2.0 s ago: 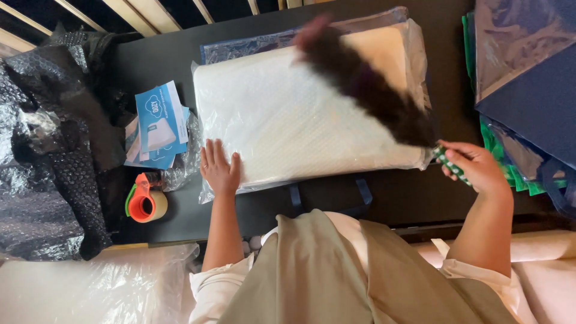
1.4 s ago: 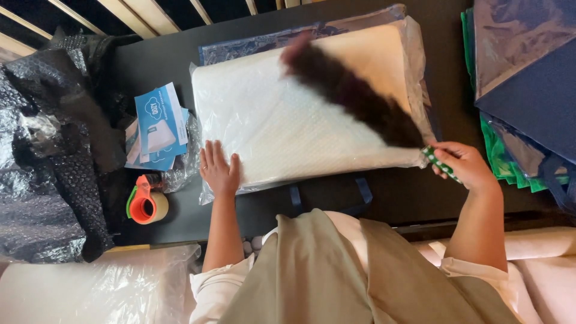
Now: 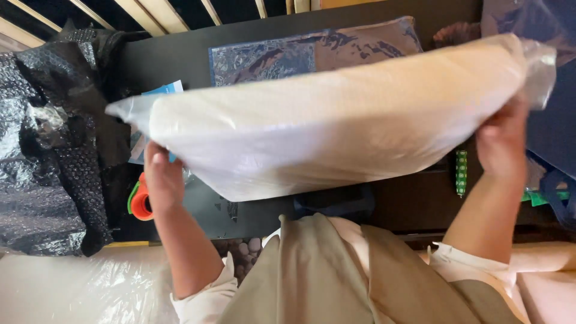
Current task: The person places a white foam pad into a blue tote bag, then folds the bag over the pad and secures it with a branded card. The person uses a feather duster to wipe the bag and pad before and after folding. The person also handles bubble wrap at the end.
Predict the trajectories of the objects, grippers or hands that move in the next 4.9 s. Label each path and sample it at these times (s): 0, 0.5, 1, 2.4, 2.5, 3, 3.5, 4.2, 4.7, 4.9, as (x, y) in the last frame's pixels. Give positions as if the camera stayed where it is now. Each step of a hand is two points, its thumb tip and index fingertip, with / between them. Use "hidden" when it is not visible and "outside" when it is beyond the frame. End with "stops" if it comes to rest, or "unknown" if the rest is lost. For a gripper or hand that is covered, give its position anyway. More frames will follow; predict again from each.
feather duster with green handle: (460, 112) (460, 112) (460, 112) (287, 154) (290, 133) (266, 155) (255, 149) (333, 100) (311, 152) (359, 75)
white foam pad in plastic wrap: (333, 121) (312, 82) (318, 98) (318, 111) stops
left hand: (161, 156)/(164, 137) (219, 149)/(215, 153) (225, 159)/(221, 160) (244, 151)/(238, 144) (253, 154)/(230, 139) (252, 153)/(230, 137) (244, 156)/(244, 170) (251, 154)/(229, 138) (249, 159)/(228, 139) (252, 155)/(229, 138)
right hand: (482, 133)/(503, 87) (419, 129)/(420, 132) (410, 161)/(411, 160) (360, 164)/(355, 155) (364, 150)/(360, 141) (339, 152)/(333, 145) (332, 147)/(324, 141) (402, 131)/(398, 123) (397, 155)/(388, 146) (413, 128)/(410, 116)

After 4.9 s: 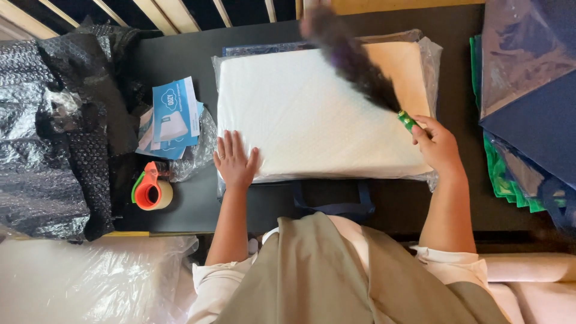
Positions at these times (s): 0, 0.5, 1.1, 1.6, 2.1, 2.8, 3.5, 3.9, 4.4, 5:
feather duster with green handle: (364, 76) (338, 103) (376, 126) (371, 152) (377, 111) (559, 109) (543, 128) stops
white foam pad in plastic wrap: (324, 112) (324, 112) (324, 112) (324, 112) (324, 112) (324, 112) (353, 161) (326, 129) (335, 132) (371, 160)
left hand: (257, 149)/(236, 132) (256, 149)/(234, 132) (254, 147)/(232, 131) (252, 148)/(232, 132) (252, 147)/(231, 131) (247, 146)/(227, 130) (118, 165)/(144, 149) (243, 161)/(222, 143) (254, 183)/(241, 165) (257, 233)/(261, 226)
right hand: (415, 127)/(413, 116) (406, 137)/(403, 128) (456, 165)/(447, 158) (459, 181)/(446, 173) (458, 168)/(447, 156) (519, 155)/(552, 147) (541, 183)/(511, 168) (378, 171)/(396, 152) (283, 183)/(289, 152) (261, 142)/(266, 140)

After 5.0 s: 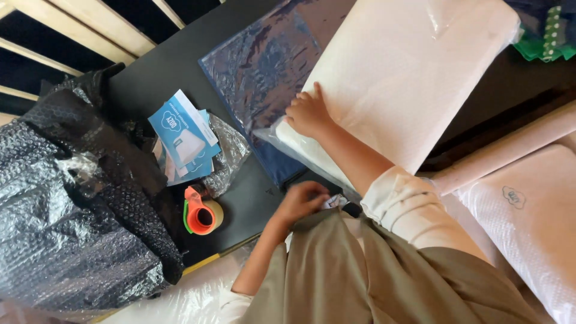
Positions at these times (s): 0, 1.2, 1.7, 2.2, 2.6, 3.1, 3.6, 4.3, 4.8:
white foam pad in plastic wrap: (405, 81) (475, 68) (474, 43) (458, 68) (462, 68) (450, 83) (420, 57) (407, 55) (402, 42)
navy tote bag with clear panel: (311, 76) (322, 89) (291, 53) (286, 63) (286, 55) (297, 49) (305, 51) (293, 50) (291, 45)
left hand: (328, 202)/(327, 195) (364, 141)/(357, 106) (322, 60)/(324, 42) (356, 107)/(361, 93) (320, 28)/(319, 39) (283, 23)/(329, 16) (373, 82)/(372, 62) (310, 120)/(309, 123) (307, 128)/(295, 118)
right hand: (286, 118)/(288, 115) (468, 98)/(473, 126) (462, 85)/(475, 109) (431, 83)/(437, 98) (437, 100)/(447, 115) (405, 106)/(419, 122) (372, 39)/(378, 54) (362, 158)/(344, 143) (351, 121)/(336, 107)

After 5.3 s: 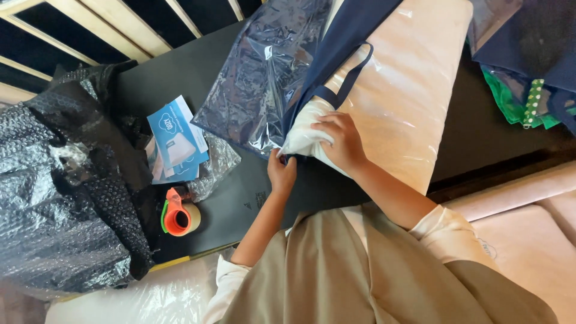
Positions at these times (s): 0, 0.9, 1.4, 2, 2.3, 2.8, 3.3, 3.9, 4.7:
white foam pad in plastic wrap: (378, 90) (370, 94) (336, 115) (322, 122) (324, 123) (347, 143) (358, 156) (337, 118) (340, 132)
navy tote bag with clear panel: (288, 72) (294, 73) (304, 55) (293, 60) (301, 62) (332, 97) (347, 120) (330, 94) (333, 105)
left hand: (292, 159)/(285, 156) (297, 163)/(287, 160) (236, 134)/(232, 132) (230, 145)/(224, 145) (232, 156)/(230, 159) (241, 183)/(238, 186) (257, 212)/(255, 206) (249, 203)/(244, 189) (249, 196)/(250, 191)
right hand: (323, 136)/(313, 127) (416, 122)/(440, 117) (334, 181)/(356, 163) (414, 78)/(410, 56) (421, 80)/(416, 72) (444, 123)/(439, 118) (472, 153)/(467, 156) (447, 116)/(447, 109) (450, 132)/(450, 123)

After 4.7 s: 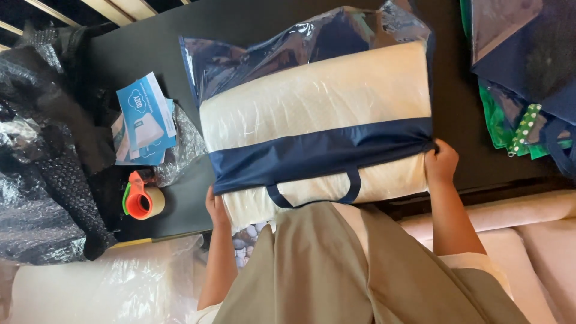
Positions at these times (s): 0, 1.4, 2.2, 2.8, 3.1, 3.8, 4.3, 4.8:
white foam pad in plastic wrap: (317, 133) (339, 109) (329, 87) (328, 84) (326, 80) (321, 97) (306, 104) (306, 104)
navy tote bag with clear panel: (313, 103) (337, 105) (329, 89) (330, 88) (328, 84) (323, 100) (308, 106) (308, 106)
left hand: (216, 188)/(218, 182) (237, 186)/(230, 195) (220, 156)/(225, 157) (231, 174)/(223, 157) (224, 164)/(225, 154) (215, 191)/(215, 166) (212, 180)/(200, 163) (184, 148)/(172, 132)
right hand: (432, 149)/(434, 139) (428, 156)/(443, 146) (445, 128)/(442, 129) (438, 146)/(443, 129) (438, 119)/(435, 124) (454, 163)/(452, 148) (304, 171)/(300, 138) (305, 163)/(301, 125)

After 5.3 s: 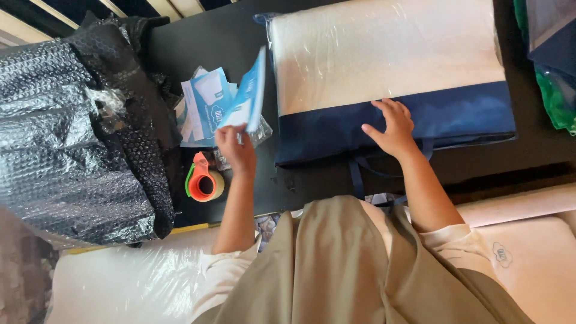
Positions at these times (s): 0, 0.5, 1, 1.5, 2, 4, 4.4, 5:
navy tote bag with clear panel: (391, 81) (391, 81) (378, 85) (380, 86) (376, 87) (390, 81) (389, 79) (389, 89)
blue QOZY branded card: (245, 97) (382, 168) (449, 151) (495, 176) (472, 179) (389, 56) stops
left hand: (242, 132)/(245, 131) (347, 155)/(353, 146) (354, 150)/(356, 152) (360, 146)/(366, 147) (354, 156)/(355, 158) (281, 153)/(272, 144) (282, 159)/(281, 157) (282, 159)/(280, 158)
right hand: (364, 127)/(373, 102) (411, 155)/(401, 145) (466, 177)/(473, 171) (460, 197)/(476, 192) (459, 206)/(472, 196) (410, 106)/(405, 91) (302, 179)/(303, 170) (287, 166)/(292, 166)

